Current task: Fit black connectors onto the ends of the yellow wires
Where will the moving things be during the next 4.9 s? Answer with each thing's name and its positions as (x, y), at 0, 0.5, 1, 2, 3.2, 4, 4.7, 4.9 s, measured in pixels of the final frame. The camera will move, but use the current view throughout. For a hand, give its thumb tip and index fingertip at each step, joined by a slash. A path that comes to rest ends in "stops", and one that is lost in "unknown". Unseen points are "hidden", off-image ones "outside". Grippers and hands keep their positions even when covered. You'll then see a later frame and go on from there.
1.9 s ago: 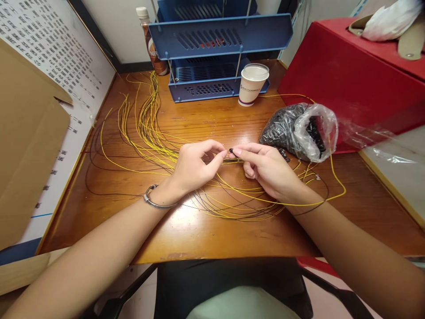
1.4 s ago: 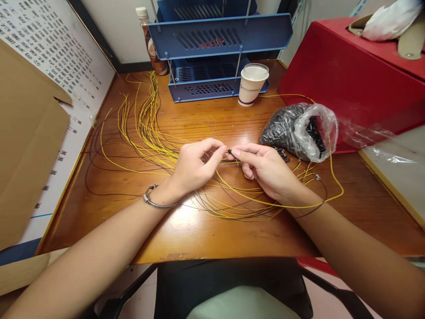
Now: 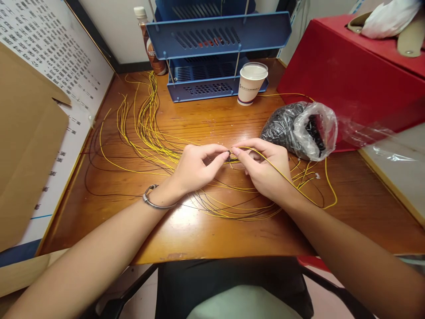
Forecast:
long yellow wire: (320, 207) (320, 207) (319, 208) (318, 206) (317, 204) (315, 204) (313, 202) (313, 201)

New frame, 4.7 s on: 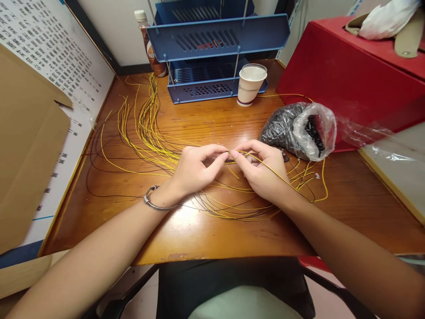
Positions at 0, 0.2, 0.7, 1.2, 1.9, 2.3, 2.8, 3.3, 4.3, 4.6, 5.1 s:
long yellow wire: (313, 202) (313, 201) (312, 200) (312, 198) (311, 198) (318, 195) (315, 191) stops
left hand: (228, 156)/(231, 157) (228, 155)/(230, 156) (229, 157)/(231, 158) (228, 156)/(230, 156) (228, 156)/(231, 157) (227, 155)/(230, 155) (223, 151)/(226, 151) (225, 154)/(228, 153) (225, 154)/(228, 146) (225, 153)/(227, 147) (226, 155)/(227, 143)
right hand: (231, 155)/(232, 157) (232, 155)/(232, 156) (231, 156)/(232, 157) (234, 153)/(234, 155) (232, 155)/(232, 157) (230, 151)/(233, 154) (227, 148)/(228, 149) (229, 153)/(228, 155) (230, 146)/(231, 150) (229, 147)/(229, 150) (234, 141)/(236, 145)

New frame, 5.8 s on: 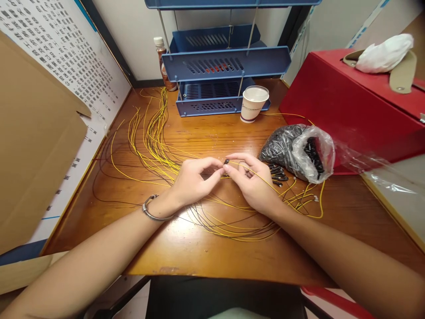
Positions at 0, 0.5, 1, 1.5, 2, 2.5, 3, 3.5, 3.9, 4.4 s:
small black connector: (226, 161) (232, 162) (231, 161) (235, 159) (230, 162) (226, 160) (227, 159) (228, 160) stops
long yellow wire: (311, 216) (315, 218) (311, 215) (307, 210) (307, 207) (309, 203) (309, 203) (307, 208) (303, 205) (301, 204)
left hand: (224, 171)/(225, 171) (224, 171)/(225, 172) (225, 171)/(226, 171) (222, 173)/(219, 180) (225, 171)/(226, 173) (222, 167)/(220, 172) (221, 168)/(224, 168) (223, 169)/(224, 173) stops
right hand: (225, 167)/(225, 161) (227, 166)/(228, 166) (225, 165)/(228, 166) (229, 161)/(232, 163) (225, 166)/(226, 167) (231, 162)/(233, 165) (231, 161)/(232, 164) (226, 166)/(225, 164) stops

